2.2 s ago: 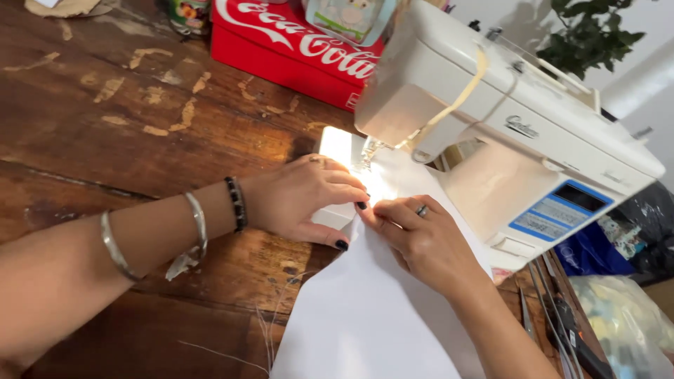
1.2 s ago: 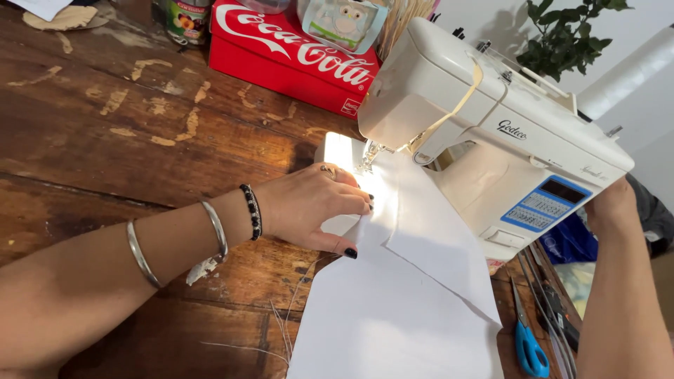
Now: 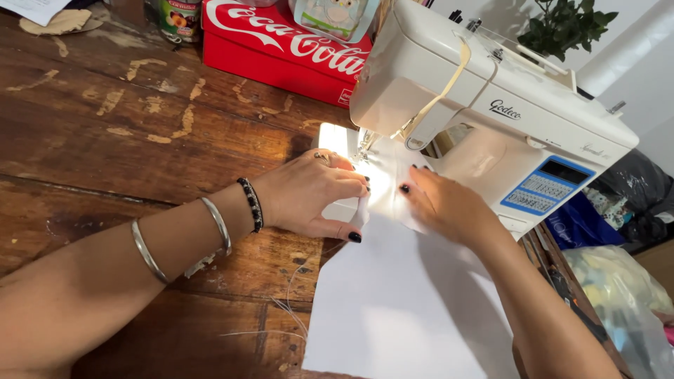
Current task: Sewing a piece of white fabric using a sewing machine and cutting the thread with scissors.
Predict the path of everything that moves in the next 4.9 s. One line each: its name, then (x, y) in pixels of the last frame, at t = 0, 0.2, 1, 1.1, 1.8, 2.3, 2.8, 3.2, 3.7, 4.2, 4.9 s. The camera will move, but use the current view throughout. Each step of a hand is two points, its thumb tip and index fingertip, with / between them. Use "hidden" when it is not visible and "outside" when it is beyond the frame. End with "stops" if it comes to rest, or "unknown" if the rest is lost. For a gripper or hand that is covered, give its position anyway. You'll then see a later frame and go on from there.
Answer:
white fabric piece: (405, 272) (402, 270) (404, 271) (404, 270) (401, 261) (399, 254) (395, 247) (393, 240) (397, 243) (407, 251) (405, 260)
left hand: (361, 240)/(355, 201) (362, 238)/(358, 198) (362, 244)/(360, 190) (363, 243)/(361, 189) (368, 229)/(362, 182) (366, 222)/(359, 175) (369, 216)/(355, 173) (371, 209)/(357, 170) (349, 228)/(313, 249) (349, 235)/(341, 246) (359, 193)/(348, 202)
right hand: (405, 189)/(409, 173) (408, 176)/(408, 156) (392, 173)/(392, 155) (391, 171)/(391, 153) (391, 164)/(391, 147) (391, 162)/(388, 145) (392, 159)/(385, 143) (389, 155)/(382, 143) (395, 158)/(399, 148) (387, 190)/(377, 189) (393, 206)/(381, 206)

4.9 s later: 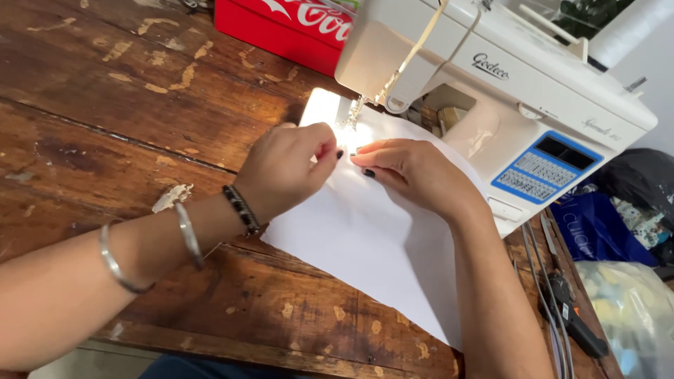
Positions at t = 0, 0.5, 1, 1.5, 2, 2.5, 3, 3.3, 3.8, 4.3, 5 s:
white fabric piece: (374, 226) (372, 229) (368, 218) (368, 212) (368, 217) (367, 216) (368, 218) stops
left hand: (334, 152)/(322, 160) (311, 185)/(303, 192) (308, 185)/(294, 207) (318, 184)/(305, 190) (319, 157)/(303, 171) (315, 143)/(305, 162) (322, 157)/(313, 165) (321, 158)/(309, 168) (314, 165)/(315, 190) (312, 165)/(313, 189) (305, 161)/(305, 181)
right hand: (366, 169)/(356, 168) (366, 169)/(352, 166) (341, 142)/(335, 141) (330, 141)/(332, 144) (335, 140)/(342, 146) (335, 140)/(343, 145) (339, 140)/(339, 134) (356, 146)/(352, 144) (361, 170)/(344, 168) (366, 146)/(346, 138) (368, 158)/(358, 157)

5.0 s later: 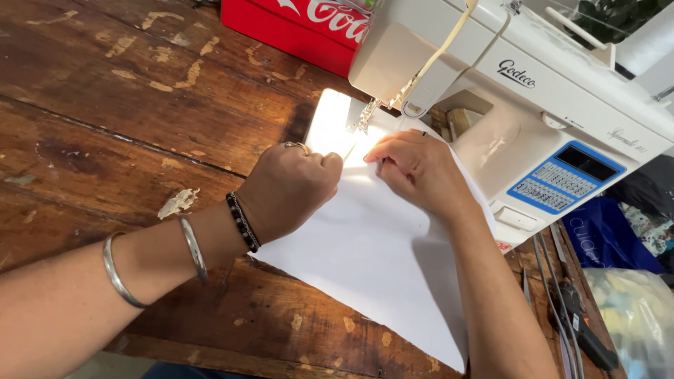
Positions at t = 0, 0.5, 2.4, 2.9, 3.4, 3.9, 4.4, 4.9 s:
white fabric piece: (377, 232) (376, 232) (388, 203) (384, 199) (383, 200) (397, 216) stops
left hand: (315, 166)/(315, 188) (310, 170)/(313, 191) (326, 201)/(355, 165) (328, 200)/(353, 165) (329, 201)/(349, 163) (335, 200)/(349, 165) (339, 204)/(352, 160) (342, 201)/(359, 154)
right hand: (380, 164)/(369, 163) (375, 159)/(362, 157) (496, 184)/(482, 168) unknown

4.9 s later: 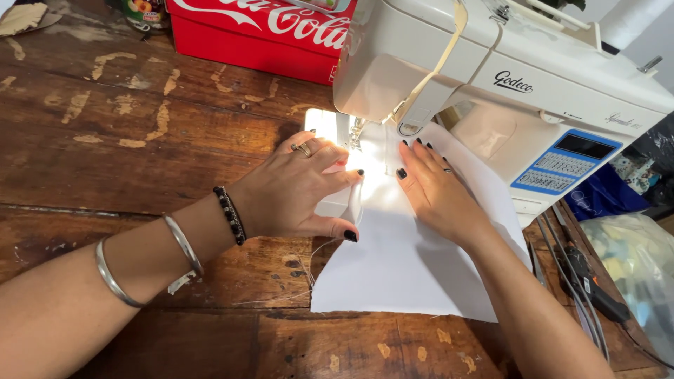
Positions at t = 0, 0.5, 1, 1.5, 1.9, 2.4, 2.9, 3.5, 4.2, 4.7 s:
left hand: (351, 237)/(356, 179) (354, 235)/(353, 176) (357, 230)/(351, 171) (357, 223)/(345, 171) (360, 220)/(346, 169) (365, 213)/(344, 166) (362, 217)/(351, 173) (351, 226)/(328, 243) (329, 246)/(325, 244) (351, 233)/(316, 258)
right hand: (402, 176)/(404, 147) (403, 166)/(401, 141) (387, 179)/(387, 149) (386, 173)/(386, 145) (385, 171)/(385, 143) (387, 167)/(384, 138) (387, 163)/(383, 137) (378, 173)/(369, 161) (348, 173)/(342, 176) (350, 184)/(350, 188)

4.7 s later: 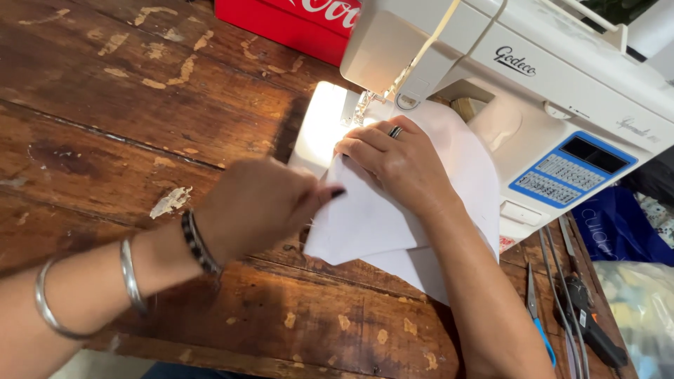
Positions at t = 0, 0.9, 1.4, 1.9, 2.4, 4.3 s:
white fabric piece: (390, 211) (389, 202) (392, 209) (394, 215) (390, 221) (400, 186)
left hand: (334, 193)/(298, 213) (320, 175)/(299, 188) (310, 187)/(312, 204) (305, 187)/(314, 212) (306, 189)/(319, 212) (322, 205)/(331, 165)
right hand: (343, 147)/(343, 152) (370, 140)/(366, 141) (368, 161)/(354, 158) (366, 169)/(342, 162) (363, 179)/(341, 175) outside

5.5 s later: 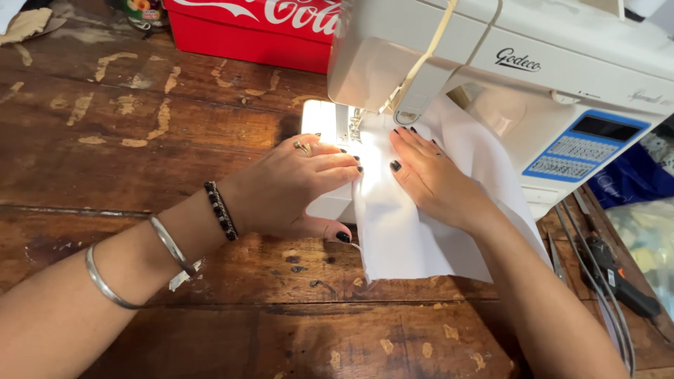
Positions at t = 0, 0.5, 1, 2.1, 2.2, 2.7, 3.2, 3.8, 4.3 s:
white fabric piece: (421, 211) (428, 203) (434, 195) (436, 182) (436, 182) (434, 178) (433, 173) (416, 189) (413, 192)
left hand: (344, 238)/(355, 177) (347, 235)/(359, 174) (349, 235)/(358, 166) (357, 220)/(351, 156) (358, 218)/(351, 156) (360, 210)/(349, 151) (362, 206)/(352, 151) (349, 205)/(317, 236) (332, 233)/(323, 234)
right hand: (396, 167)/(392, 136) (409, 160)/(403, 137) (407, 177)/(400, 149) (408, 166)/(397, 138) (407, 165)/(397, 137) (405, 162)/(395, 135) (402, 154)/(393, 129) (368, 158)/(358, 152) (346, 168)/(344, 170)

